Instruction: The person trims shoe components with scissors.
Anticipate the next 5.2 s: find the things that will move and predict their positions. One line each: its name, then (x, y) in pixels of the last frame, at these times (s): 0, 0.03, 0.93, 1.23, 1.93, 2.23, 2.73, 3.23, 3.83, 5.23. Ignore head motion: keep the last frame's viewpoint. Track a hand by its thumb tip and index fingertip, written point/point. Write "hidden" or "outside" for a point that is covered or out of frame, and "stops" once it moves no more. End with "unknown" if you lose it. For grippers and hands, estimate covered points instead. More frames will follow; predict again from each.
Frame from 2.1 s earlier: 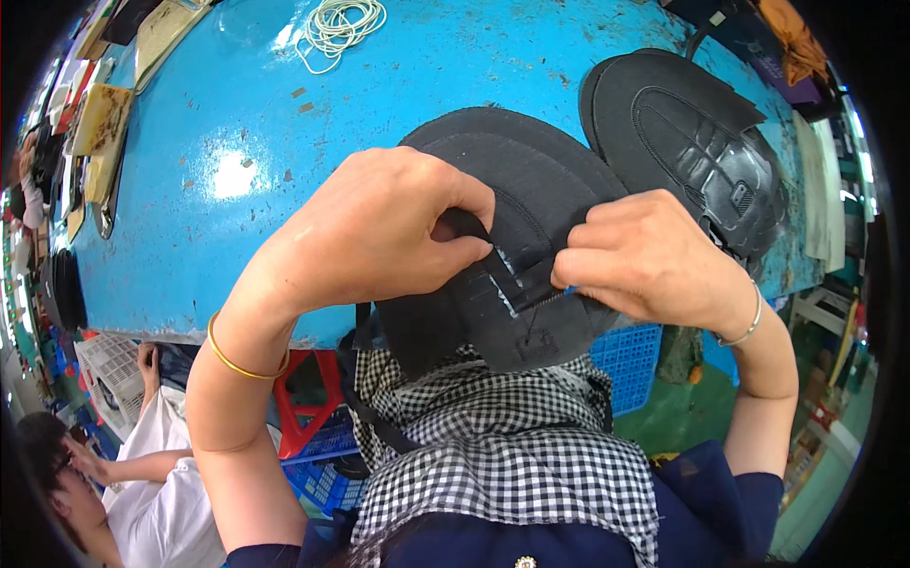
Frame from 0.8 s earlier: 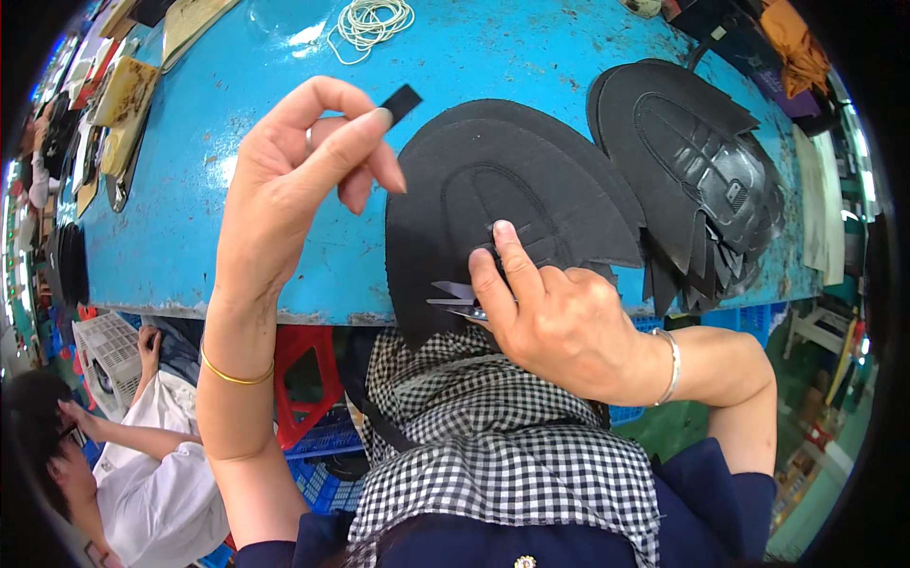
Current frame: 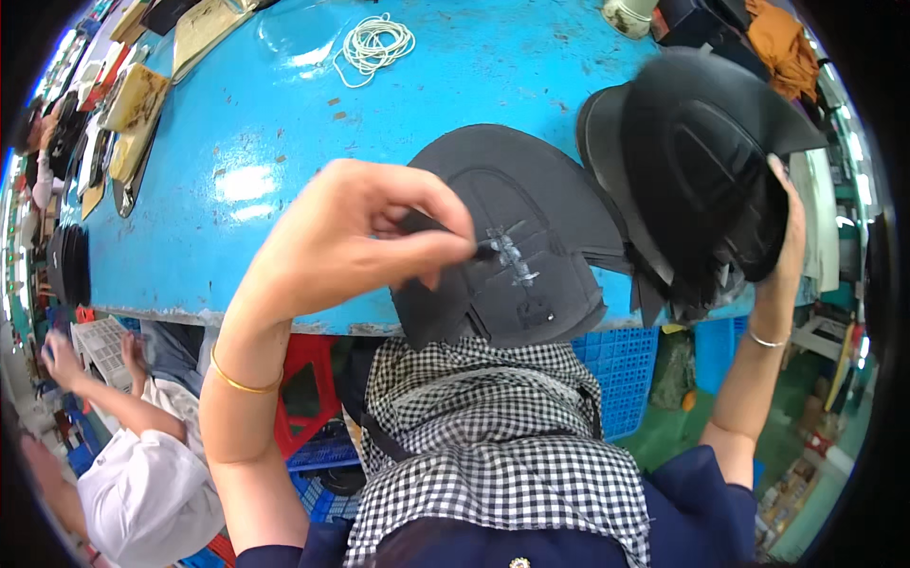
blue-handled thread snips: hidden hidden (553, 284) (520, 244) (718, 140) (722, 180) (798, 194) (784, 145) (715, 125) (693, 116)
short black webbing strip: (462, 244) (459, 244) (500, 259) (506, 265) hidden hidden hidden hidden hidden hidden
black shoe upper: (708, 163) (712, 164) (664, 157) stops
black shoe upper: (512, 239) (512, 239) (512, 239) (512, 239) (664, 163) (665, 168) (751, 147) (697, 162) (676, 275) (649, 51)
left hand: (449, 232)/(445, 234) (464, 243)/(460, 243) (486, 241)/(472, 234) (483, 229)/(471, 230) (479, 404)/(551, 376) (617, 369)/(637, 350) (619, 305)/(685, 250) (691, 346)/(745, 360) (644, 306)/(664, 276) (646, 91)/(631, 68)
right hand: (764, 166)/(745, 149) (775, 166)/(757, 151) (577, 274)/(569, 260) (545, 245)/(548, 227) (701, 151)/(708, 144) (698, 195)/(728, 173) (786, 184)/(783, 199) (770, 163)/(761, 189) (697, 143)/(712, 115) (691, 119)/(690, 116)

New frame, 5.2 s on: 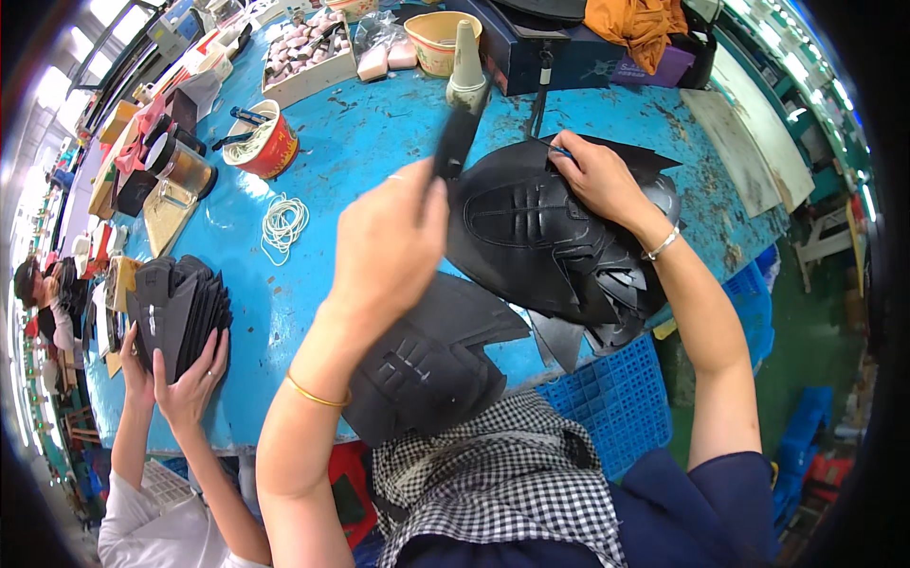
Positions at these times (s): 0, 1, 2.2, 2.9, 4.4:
blue-handled thread snips: (557, 149) (419, 405) (608, 144) (505, 198) hidden
black shoe upper: (458, 139) (398, 353) (520, 210) (484, 213) (518, 237)
left hand: (447, 194)/(438, 175) (314, 388)/(318, 381) (356, 409)/(346, 391) (445, 349)/(438, 301) (514, 310)/(524, 255)
right hand: (555, 155)/(557, 150) (441, 389)/(405, 366) (592, 145)/(586, 153) (520, 200)/(507, 186) (615, 253)/(593, 239)

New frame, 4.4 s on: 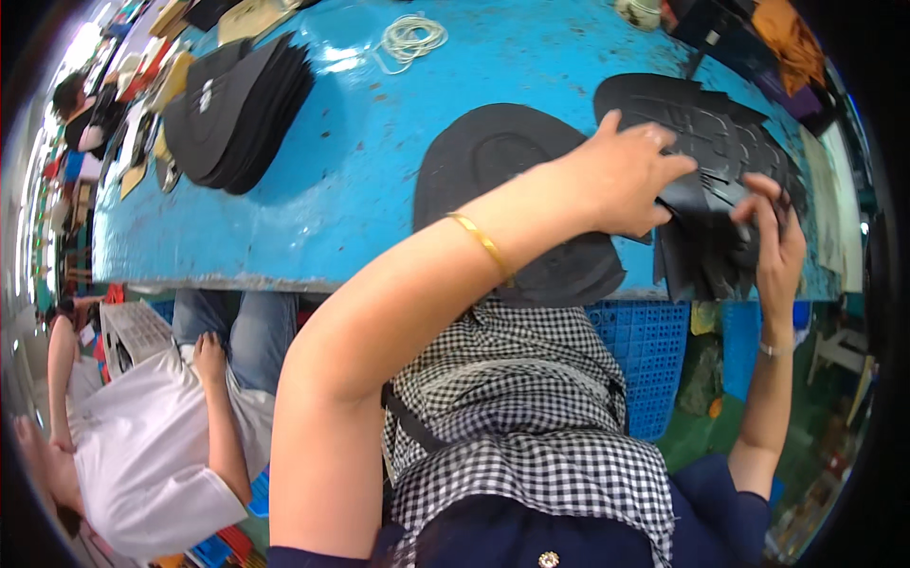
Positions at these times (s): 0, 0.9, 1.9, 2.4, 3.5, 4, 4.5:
blue-handled thread snips: hidden (531, 294) (436, 320) hidden (352, 295) hidden hidden
long tangled black webbing: hidden (523, 353) (449, 367) (297, 384) (313, 491) (299, 531) (319, 445)
black shoe upper: (690, 142) (714, 173) stops
left hand: (660, 208)/(690, 160) (525, 369)/(520, 349) (470, 395)/(478, 352) (291, 414)/(273, 385) (293, 538)/(282, 530) (296, 567)/(289, 563) (318, 463)/(310, 444)
right hand: (761, 204)/(745, 183) (505, 307)/(490, 310) (424, 329)/(422, 333) (376, 375)/(380, 381) (351, 315)/(362, 315) (459, 98)/(445, 81) (626, 34)/outside

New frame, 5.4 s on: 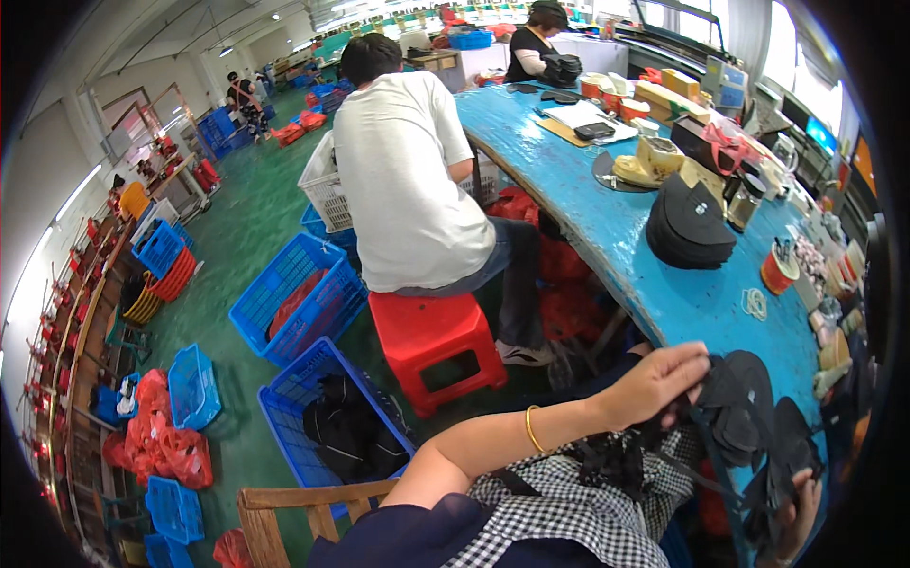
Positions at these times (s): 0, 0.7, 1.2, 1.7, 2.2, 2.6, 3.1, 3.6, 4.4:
long tangled black webbing: (682, 419) (620, 332) (612, 274) (603, 313) (550, 252) (714, 313) (692, 334) (722, 335) (667, 401)
left hand: (702, 361)/(700, 380) (604, 330)/(602, 326) (586, 164)/(580, 197) (572, 158)/(563, 146) (524, 142)/(529, 135) (719, 291)/(734, 276) (591, 197)/(587, 201) (552, 148)/(562, 148) (673, 369)/(678, 356)

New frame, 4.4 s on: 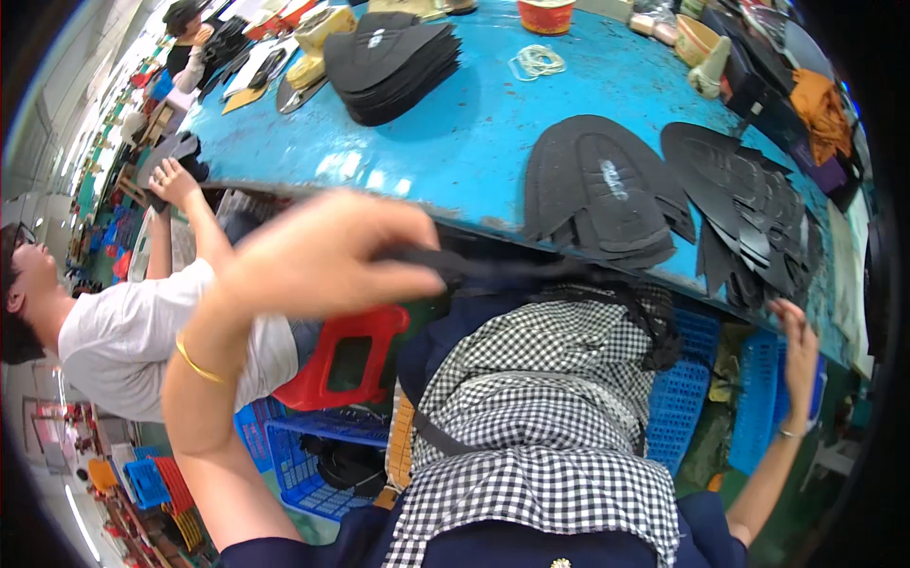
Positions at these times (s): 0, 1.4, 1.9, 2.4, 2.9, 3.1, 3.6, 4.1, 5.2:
blue-handled thread snips: hidden (604, 311) (626, 257) (643, 220) (660, 226) (668, 228) (707, 179) (635, 213) (633, 172)
long tangled black webbing: (491, 270) (561, 279) (521, 197) (554, 228) (597, 223) (607, 225) (603, 174) (608, 190) (588, 151)
left hand: (414, 278)/(414, 251) (536, 264)/(535, 254) (520, 212)/(517, 205) (550, 233)/(548, 226) (586, 219)/(580, 214) (593, 217)/(589, 213) (606, 185)/(602, 180) (607, 195)/(605, 188) (593, 154)/(594, 152)
right hand: (798, 338)/(785, 334) (588, 309)/(574, 267) (563, 273)/(550, 249) (597, 226)/(581, 236) (608, 234)/(611, 228) (623, 231)/(626, 241) (698, 186)/(698, 191) (656, 220)/(657, 206) (635, 185)/(646, 172)

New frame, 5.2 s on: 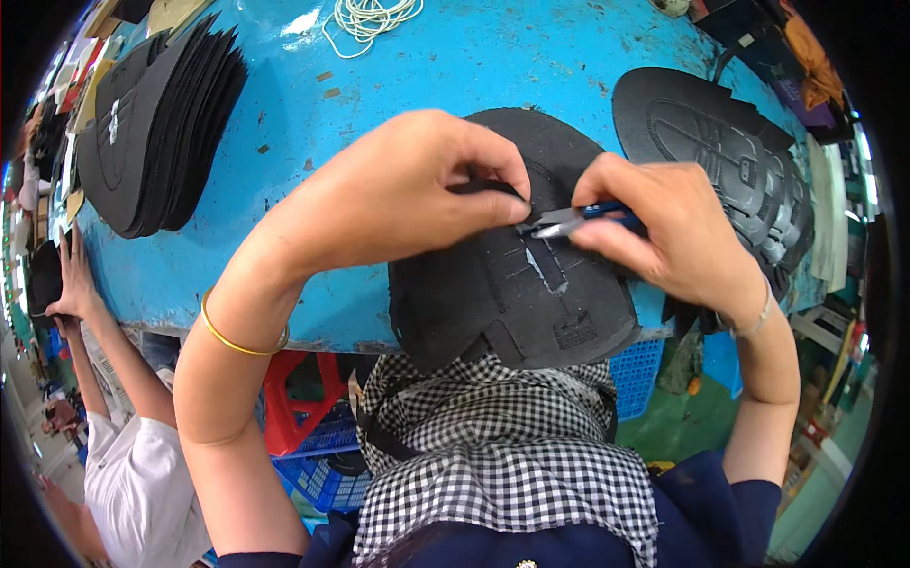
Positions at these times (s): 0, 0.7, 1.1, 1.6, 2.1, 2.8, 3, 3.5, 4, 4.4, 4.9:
blue-handled thread snips: (580, 217) (744, 201) (795, 200) (581, 299) (578, 231) (484, 328) (586, 293) (769, 213) (577, 296) (564, 257) (572, 280)
long tangled black webbing: (500, 192) (470, 197) (518, 256) (504, 226) (501, 218) (434, 54) (348, 303) (501, 249) (483, 226) (480, 217) (437, 157)
black shoe upper: (526, 248) (703, 134) (715, 167) (715, 167) (715, 167) (715, 167) hidden hidden hidden hidden hidden
black shoe upper: hidden (534, 248) (534, 248) (534, 248) (534, 248) (534, 248) (621, 169) (711, 169) stops
left hand: (511, 205)/(511, 187) (509, 247)/(490, 231) (515, 274)/(510, 261) (500, 243)/(492, 218) (496, 238)/(494, 217) (377, 77)/(407, 58) (459, 175)/(452, 155) (507, 270)/(505, 254) (492, 245)/(480, 221) (490, 240)/(483, 220) (468, 177)/(465, 175)
right hand: (583, 245)/(603, 216) (749, 201)/(738, 163) (782, 209)/(774, 181) (608, 288)/(611, 277) (572, 259)/(588, 219) (532, 305)/(537, 288) (672, 232)/(669, 193) (760, 231)/(757, 199) (598, 284)/(603, 274) (574, 263)/(578, 233) (570, 287)/(575, 252)

